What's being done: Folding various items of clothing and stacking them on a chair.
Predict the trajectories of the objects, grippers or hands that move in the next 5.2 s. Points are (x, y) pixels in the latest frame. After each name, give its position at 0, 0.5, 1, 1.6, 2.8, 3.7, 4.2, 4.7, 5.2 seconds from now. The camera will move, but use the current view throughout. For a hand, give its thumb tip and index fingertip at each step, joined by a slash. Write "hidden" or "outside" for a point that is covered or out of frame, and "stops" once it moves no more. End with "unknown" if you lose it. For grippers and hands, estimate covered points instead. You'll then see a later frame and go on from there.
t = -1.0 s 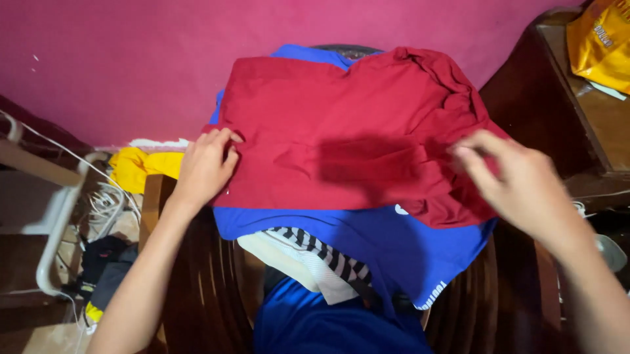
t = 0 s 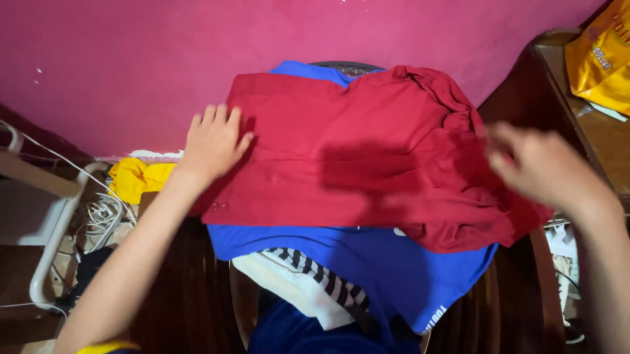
red long-sleeved jacket: (359, 162) (362, 161) (372, 147) (364, 174) (368, 177) (349, 176) (346, 175) (342, 173) (338, 175)
left hand: (250, 133)/(235, 115) (265, 85)/(268, 65) (239, 72)/(234, 68) (219, 166)/(217, 151) (393, 291)/(405, 262) (282, 270)/(300, 254) (309, 309)/(314, 278) (307, 292)/(316, 248) (238, 158)/(243, 142)
right hand: (491, 159)/(476, 138) (485, 47)/(484, 61) unknown

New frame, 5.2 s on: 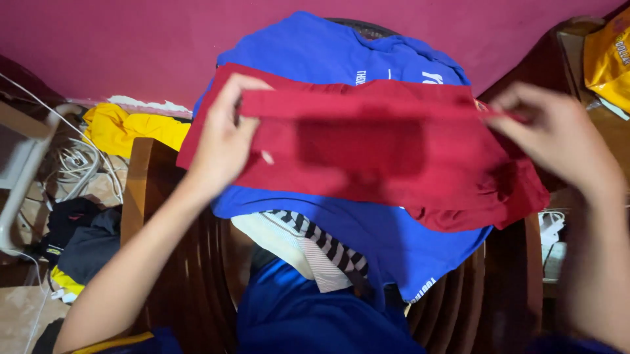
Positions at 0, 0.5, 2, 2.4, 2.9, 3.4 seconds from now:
red long-sleeved jacket: (364, 148) (353, 138) (366, 145) (383, 150) (395, 146) (406, 148)
left hand: (260, 117)/(269, 99) (235, 96)/(228, 93) (226, 116)/(197, 101) (238, 111)/(220, 94) (324, 209)/(332, 168) (259, 114)/(248, 92)
right hand: (486, 125)/(494, 124) (413, 95)/(430, 96) (245, 158)/(252, 114) (293, 98)/(280, 87) (308, 83)/(313, 72) (311, 95)/(308, 87)

